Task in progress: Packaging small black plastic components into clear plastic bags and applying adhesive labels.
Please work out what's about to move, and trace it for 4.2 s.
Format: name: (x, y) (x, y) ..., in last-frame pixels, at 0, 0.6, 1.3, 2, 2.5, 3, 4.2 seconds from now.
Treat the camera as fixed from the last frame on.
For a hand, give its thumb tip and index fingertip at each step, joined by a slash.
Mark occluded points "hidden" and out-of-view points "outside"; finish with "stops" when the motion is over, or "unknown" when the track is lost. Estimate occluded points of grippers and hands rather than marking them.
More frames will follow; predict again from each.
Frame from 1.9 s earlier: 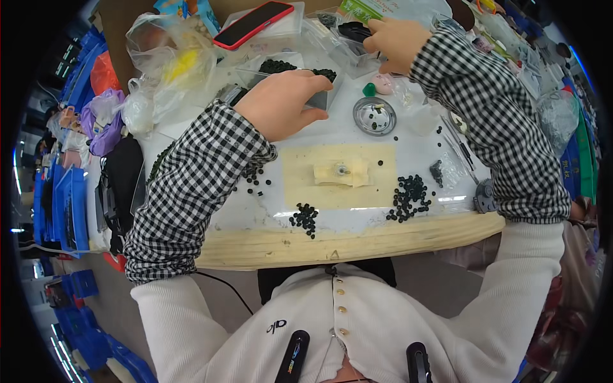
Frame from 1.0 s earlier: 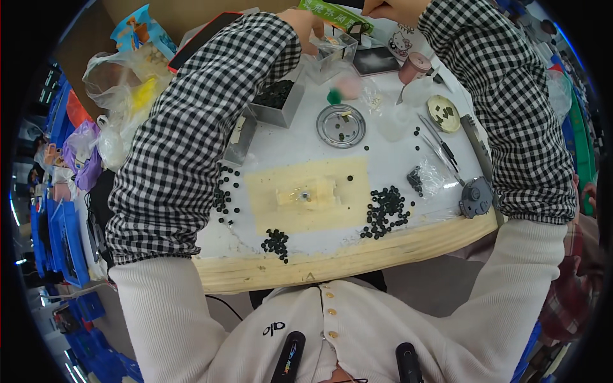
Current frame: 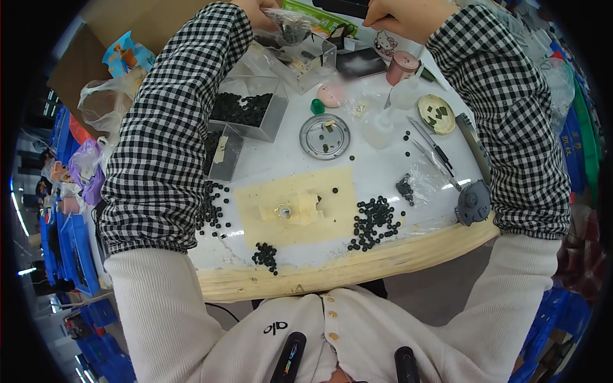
black oblong case: (342, 7) (337, 8) (277, 18) hidden hidden hidden hidden
bunch of clear bags of olive parts: (293, 29) (292, 46) (279, 46) (288, 39) (294, 40) (288, 40) (304, 41)
left hand: (274, 25)/(272, 18) (271, 47)/(280, 20) (264, 52)/(257, 25) (271, 7)/(271, 6) (279, 12)/(278, 13) (256, 45)/(253, 34) (257, 22)/(257, 26)
right hand: (380, 26)/(377, 23) (375, 29)/(371, 26) (291, 67)/(301, 45) (303, 26)/(305, 25) (305, 24)/(312, 19) (302, 22)/(294, 20) (307, 10)/(312, 7)

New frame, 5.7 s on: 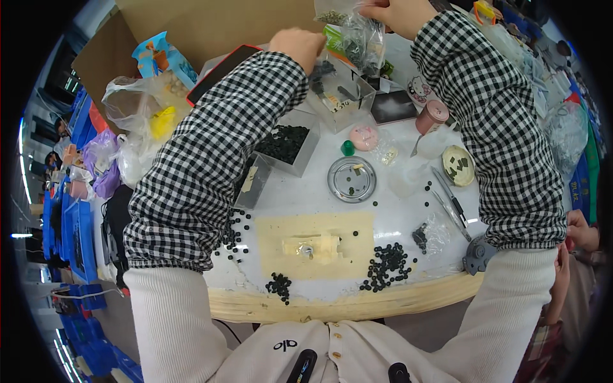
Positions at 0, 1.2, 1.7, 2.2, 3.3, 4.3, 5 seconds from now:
bunch of clear bags of olive parts: (351, 34) (357, 42) (325, 60) (323, 79) (359, 117) stops
zip bag with orange labels and handwriting: hidden hidden (278, 46) (279, 52) (303, 101) (234, 218) (290, 236)
plain clear zip bag of tiny gray parts: hidden hidden (256, 56) (252, 65) (243, 166) (196, 269) (223, 276)
left hand: (313, 59)/(313, 47) (310, 57)/(315, 55) (247, 52)/(252, 52) (247, 59)/(252, 58) (267, 92)/(286, 78) (208, 212)/(217, 195) (225, 222)/(237, 201)
right hand: (369, 11)/(371, 8) (362, 6)/(363, 5) (325, 21)/(328, 18) (346, 71)/(346, 65) (356, 7)/(358, 15) (243, 192)/(255, 190) (312, 190)/(310, 184)

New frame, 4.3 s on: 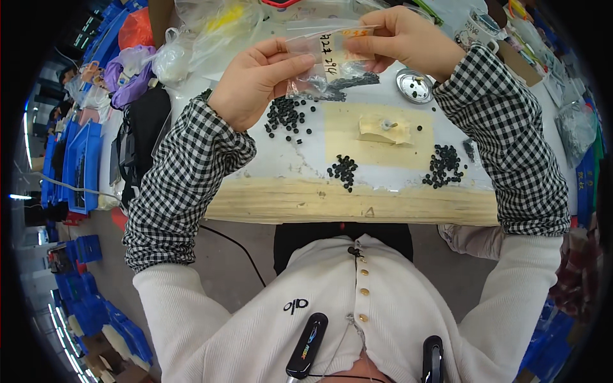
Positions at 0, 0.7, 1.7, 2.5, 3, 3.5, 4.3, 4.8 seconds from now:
zip bag with orange labels and handwriting: (345, 57) (408, 67) (455, 112) stops
plain clear zip bag of tiny gray parts: (312, 73) (334, 86) (404, 70) (443, 74) (468, 97) (458, 91) (449, 121) (449, 121)
left hand: (306, 58)/(312, 51) (318, 74)/(328, 64) (396, 58)/(398, 51) (440, 66)/(436, 62) (462, 81)/(459, 86) (453, 75)/(450, 80) (423, 72)/(423, 64) (346, 209)/(353, 185)
right hand: (349, 46)/(354, 54) (416, 52)/(407, 55) (477, 92)/(484, 89) (485, 84)/(488, 79) (483, 103)/(474, 97) (495, 119)/(501, 106) (508, 198)/(528, 191) (542, 190)/(542, 192)

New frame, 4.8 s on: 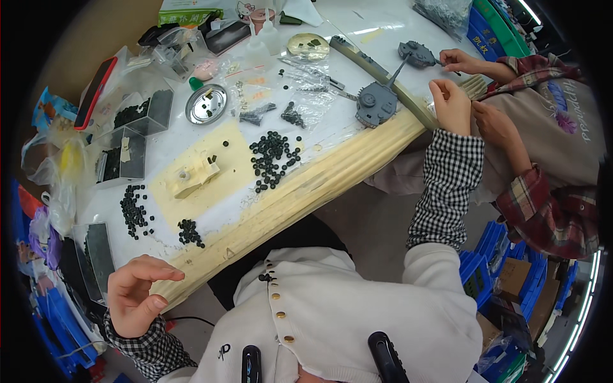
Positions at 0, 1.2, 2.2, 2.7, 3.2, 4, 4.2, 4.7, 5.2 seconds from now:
plain clear zip bag of tiny gray parts: (250, 109) (250, 109) (250, 109) (250, 109) (240, 88) (223, 258) (219, 249) (244, 231) (245, 247)
gray model tank turret: (376, 104) (376, 104) (148, 294) (143, 292) stops
left hand: (165, 303)/(167, 273) (203, 310)/(207, 289) (143, 301)/(140, 281) (130, 292)/(131, 281) (130, 291)/(132, 284) (228, 274)/(227, 262) (228, 270)/(226, 259) (240, 271)/(242, 269) (240, 268)/(236, 273)
right hand: (430, 83)/(433, 84) (386, 46)/(392, 53) (273, 85)/(276, 79) (279, 78)/(287, 70) (272, 81)/(260, 69) (243, 264)/(225, 264) (245, 261)/(226, 259) (254, 273)/(257, 267) (248, 256)/(254, 257)

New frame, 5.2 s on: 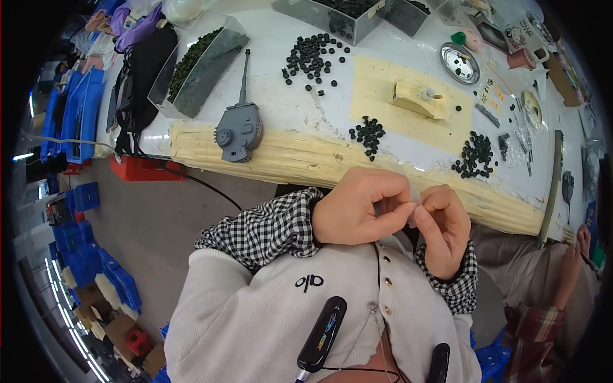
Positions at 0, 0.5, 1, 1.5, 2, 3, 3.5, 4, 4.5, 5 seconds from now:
plain clear zip bag of tiny gray parts: (414, 197) (432, 180) (435, 176) (423, 182) (427, 181) (415, 180) (413, 176) (382, 153) (356, 137) (393, 176)
left hand: (408, 213)/(396, 213) (412, 184)/(408, 136) (397, 168)/(404, 151) (397, 171)/(401, 155) (404, 180)/(411, 146) (404, 177)/(417, 163) (403, 173)/(415, 167) (364, 153)/(380, 147) (339, 141)/(357, 134) (386, 176)/(395, 168)
right hand: (422, 210)/(426, 216) (471, 190)/(461, 185) (460, 192)/(446, 174) (442, 200)/(423, 186) (424, 189)/(420, 170) (427, 189)/(426, 174) (433, 184)/(434, 174) (446, 162)/(444, 157) (446, 157)/(445, 147) (426, 195)/(418, 181)

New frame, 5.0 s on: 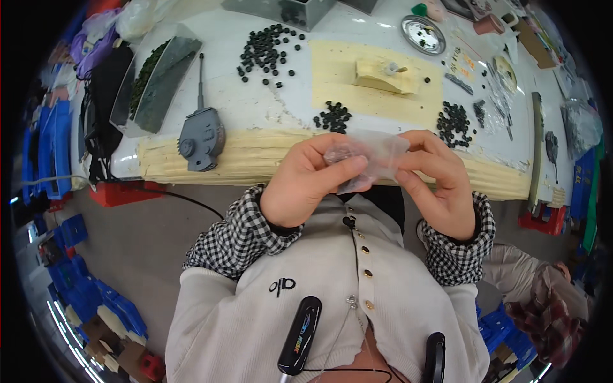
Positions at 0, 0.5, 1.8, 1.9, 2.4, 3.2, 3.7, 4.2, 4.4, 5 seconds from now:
plain clear zip bag of tiny gray parts: (365, 160) (375, 167) (373, 177) (373, 177) (369, 172) (342, 145) (336, 140) (355, 178) (362, 189) (370, 183)
left hand: (357, 161)/(366, 151) (363, 178)/(370, 143) (363, 181)/(373, 159) (362, 181)/(373, 159) (361, 176)/(369, 153) (337, 151)/(345, 127) (331, 149)/(339, 122) (347, 193)/(350, 162) (357, 203)/(365, 171) (350, 182)/(354, 172)
right hand: (403, 174)/(392, 161) (392, 183)/(381, 167) (399, 184)/(398, 172) (400, 184)/(398, 171) (401, 181)/(401, 169) (420, 130)/(422, 124) (422, 147)/(430, 137) (399, 192)/(400, 179) (401, 198)/(401, 186) (406, 198)/(413, 194)

